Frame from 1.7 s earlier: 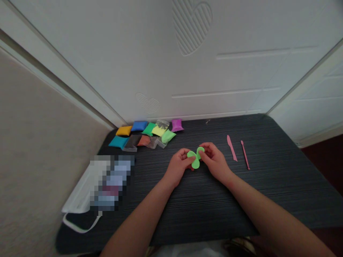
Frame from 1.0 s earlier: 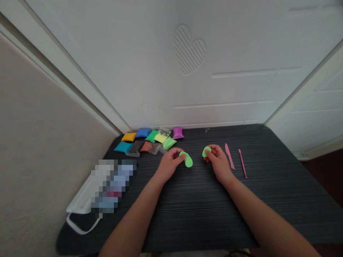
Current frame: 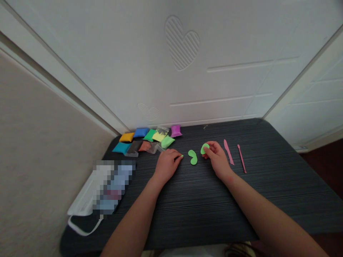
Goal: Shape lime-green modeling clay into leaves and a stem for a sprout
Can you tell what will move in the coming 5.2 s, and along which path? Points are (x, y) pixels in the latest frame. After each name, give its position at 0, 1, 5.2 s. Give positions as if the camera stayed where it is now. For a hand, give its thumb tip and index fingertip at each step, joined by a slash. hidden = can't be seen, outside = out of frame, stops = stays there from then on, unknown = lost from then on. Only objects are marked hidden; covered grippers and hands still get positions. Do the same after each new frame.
lime-green clay double leaf: (193, 157) (189, 162) (199, 167)
lime-green clay single leaf: (205, 148) (203, 150) (189, 144)
tiny lime-green clay lump: (182, 156) hidden (159, 145)
left hand: (182, 157)/(183, 157) (189, 157)/(190, 156) unknown
right hand: (205, 147)/(206, 145) (203, 149)/(204, 147) (208, 169)/(206, 169)

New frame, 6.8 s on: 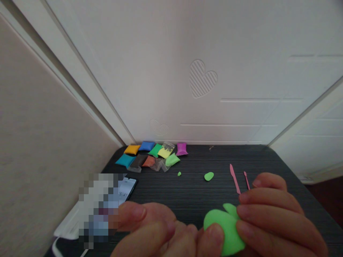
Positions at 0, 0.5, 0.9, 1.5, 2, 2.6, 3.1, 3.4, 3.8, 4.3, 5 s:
lime-green clay double leaf: (225, 230) (229, 238) (232, 236) (209, 177) (211, 175) (213, 179) (193, 162) (199, 173) (195, 178) (201, 183) (199, 186)
lime-green clay single leaf: (209, 176) (209, 176) (209, 176) (209, 176) (209, 176) (209, 176) (209, 176) (209, 176) (217, 187) (221, 187) (222, 185)
right hand: (233, 229)/(234, 235) (246, 246)/(242, 249) unknown

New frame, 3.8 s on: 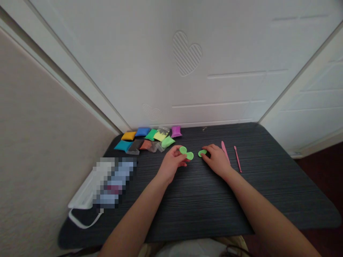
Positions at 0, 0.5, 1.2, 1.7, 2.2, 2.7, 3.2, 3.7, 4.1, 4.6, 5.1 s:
lime-green clay double leaf: (186, 153) (193, 154) (192, 159) (192, 153) (190, 153) (187, 153) stops
lime-green clay single leaf: (202, 153) (204, 153) (205, 150) (208, 149) (201, 152) (196, 158) stops
left hand: (188, 155)/(186, 149) (194, 157)/(191, 154) (190, 161)/(192, 159) (189, 156)/(190, 152) (186, 157)/(188, 156) (184, 157)/(187, 154) stops
right hand: (203, 154)/(202, 149) (206, 153)/(204, 153) (209, 151)/(203, 146) (209, 150)/(209, 146) (203, 157)/(200, 149) (199, 163)/(197, 157) stops

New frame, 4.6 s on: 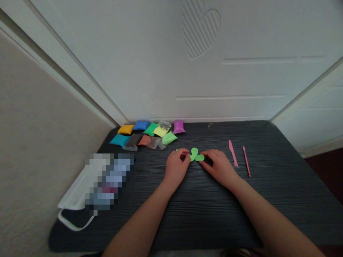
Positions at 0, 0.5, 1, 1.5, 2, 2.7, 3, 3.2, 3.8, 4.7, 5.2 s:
lime-green clay single leaf: (200, 158) (199, 158) (205, 152) (204, 156) (203, 156) (209, 161) (209, 161) (209, 161) (209, 162) (204, 161) (202, 162)
left hand: (188, 155)/(189, 153) (187, 155)/(189, 152) (188, 155)/(190, 155) (198, 159)/(199, 152) (197, 159)/(198, 154) (202, 164)/(203, 159) (202, 164)/(203, 160) stops
right hand: (202, 162)/(201, 156) (202, 162)/(201, 156) (207, 157)/(207, 150) (206, 162)/(206, 155) (207, 163)/(206, 154) (205, 162)/(204, 164) (205, 162)/(203, 164) (205, 162)/(204, 164) (204, 164)/(204, 167) (206, 161)/(204, 163) (204, 163)/(205, 166)

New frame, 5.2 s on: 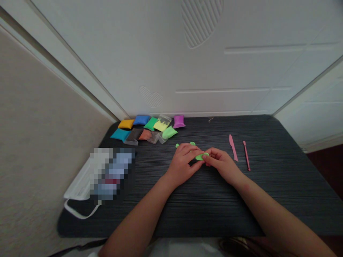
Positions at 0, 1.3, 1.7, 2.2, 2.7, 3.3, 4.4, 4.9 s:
left hand: (202, 160)/(205, 154) (203, 161)/(205, 154) (200, 157)/(198, 142) (199, 157)/(201, 152) (199, 157)/(202, 155) (198, 158)/(201, 154) stops
right hand: (203, 157)/(204, 160) (204, 156)/(204, 159) (208, 152)/(207, 153) stops

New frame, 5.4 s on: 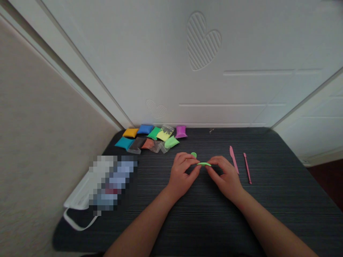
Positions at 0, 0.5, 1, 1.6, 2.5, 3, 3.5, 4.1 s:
lime-green clay double leaf: (193, 156) (193, 156) (192, 159) (192, 158) (197, 166) (197, 165) (198, 167) (195, 164)
left hand: (199, 167)/(201, 164) (192, 161)/(194, 158) (193, 163)/(193, 160) (193, 160)/(192, 154) (200, 165)/(198, 163) (200, 165)/(198, 162) (201, 166)/(199, 164) (198, 163)/(196, 161)
right hand: (209, 168)/(206, 166) (210, 164)/(210, 164) (211, 161)/(211, 163) (211, 162)/(211, 165) (209, 167)/(209, 168) (209, 167)/(209, 169) (209, 165)/(209, 169) (213, 160)/(210, 160)

